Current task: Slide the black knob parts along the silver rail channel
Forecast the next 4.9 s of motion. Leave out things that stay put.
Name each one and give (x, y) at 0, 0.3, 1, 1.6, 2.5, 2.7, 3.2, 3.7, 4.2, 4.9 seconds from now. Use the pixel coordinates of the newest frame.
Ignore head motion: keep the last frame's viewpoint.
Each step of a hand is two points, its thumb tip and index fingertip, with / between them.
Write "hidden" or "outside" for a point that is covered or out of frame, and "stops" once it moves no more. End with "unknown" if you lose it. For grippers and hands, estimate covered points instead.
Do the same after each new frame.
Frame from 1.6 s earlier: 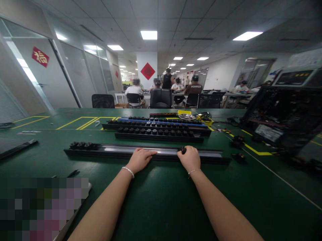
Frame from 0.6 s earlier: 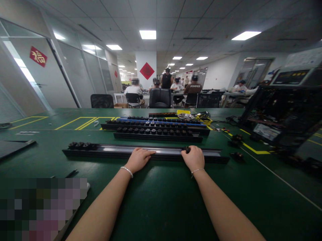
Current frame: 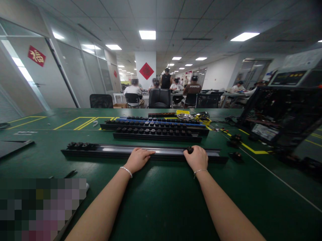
black knob part: (190, 150) (191, 150) (194, 150) (195, 150) (202, 150) (202, 150) (205, 150) (208, 150) (213, 151) (218, 152)
right hand: (187, 151)/(190, 150) (188, 150)/(192, 150) (191, 150)/(196, 149) (192, 150)/(197, 148) (198, 151)/(201, 149) (199, 151)/(201, 149) (202, 151)/(204, 150) (205, 151)/(207, 150) (210, 151)/(213, 150) (213, 151)/(218, 150)

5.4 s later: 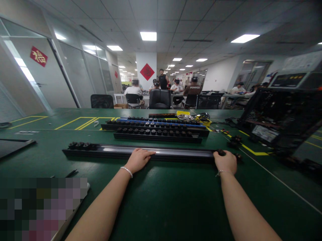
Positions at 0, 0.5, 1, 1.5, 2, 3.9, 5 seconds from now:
black knob part: (221, 153) (225, 154) (226, 154) (230, 154) (241, 157) stops
right hand: (216, 152)/(221, 152) (219, 152)/(224, 153) (220, 152)/(225, 153) (223, 152)/(227, 154) (235, 155)/(241, 157) (208, 152)/(205, 149) (208, 153)/(204, 149)

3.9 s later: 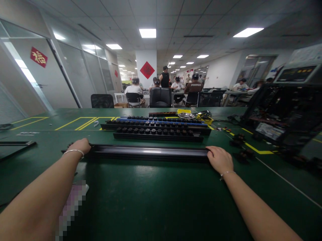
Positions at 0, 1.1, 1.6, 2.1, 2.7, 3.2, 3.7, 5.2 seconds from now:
black knob part: hidden (97, 146) (103, 146) (107, 148) (109, 148) (110, 148) (111, 148) (119, 148)
right hand: (210, 151)/(206, 148) (210, 152)/(206, 148) (210, 152)/(206, 148) (210, 152)/(205, 148) (210, 152)/(206, 148) (210, 151)/(206, 148) (211, 150)/(209, 150) (211, 150)/(212, 155)

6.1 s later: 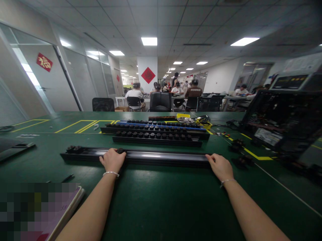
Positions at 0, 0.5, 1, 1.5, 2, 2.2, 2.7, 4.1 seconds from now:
black knob part: (120, 151) (122, 151) (124, 151) (124, 151) (124, 151) (124, 151) (125, 151) (130, 152)
left hand: (124, 152)/(118, 151) (125, 153)/(120, 151) (127, 153)/(121, 151) (127, 153)/(121, 151) (127, 151)/(122, 151) (127, 151)/(123, 151) (129, 151)/(124, 152) (133, 152)/(128, 152)

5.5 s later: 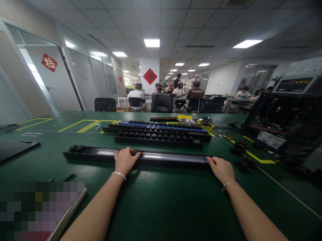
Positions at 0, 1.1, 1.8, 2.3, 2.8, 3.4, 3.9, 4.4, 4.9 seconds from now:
black knob part: (135, 153) (141, 153) (145, 154) (147, 154) (149, 154) (150, 155) (152, 155) (157, 155) (159, 155)
left hand: (139, 153)/(133, 154) (142, 154)/(139, 155) (145, 156)/(142, 155) (145, 157)/(143, 155) (146, 159)/(145, 156) (148, 161)/(147, 156) (148, 161)/(149, 156) (150, 166)/(153, 156) (152, 168)/(156, 156)
right hand: (208, 157)/(211, 166) (208, 157)/(210, 166) (207, 158)/(211, 167) (207, 157)/(210, 166) (207, 157)/(211, 166) (207, 158)/(210, 166) (207, 157)/(210, 167) (207, 157)/(210, 166) (194, 158)/(193, 158)

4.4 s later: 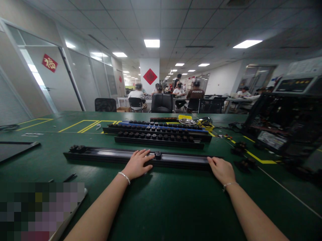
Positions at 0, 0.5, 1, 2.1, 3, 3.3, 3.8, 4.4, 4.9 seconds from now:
black knob part: (158, 155) (160, 155) (163, 156) (166, 155) (165, 155) (165, 155) (166, 155) (168, 155) (171, 155)
right hand: (208, 158)/(211, 167) (195, 158)/(194, 158) (163, 159)/(165, 154) (165, 156)/(167, 154) (165, 156)/(167, 154) (165, 156)/(167, 155) (165, 156)/(167, 154) (167, 156)/(170, 155) (171, 156)/(173, 156)

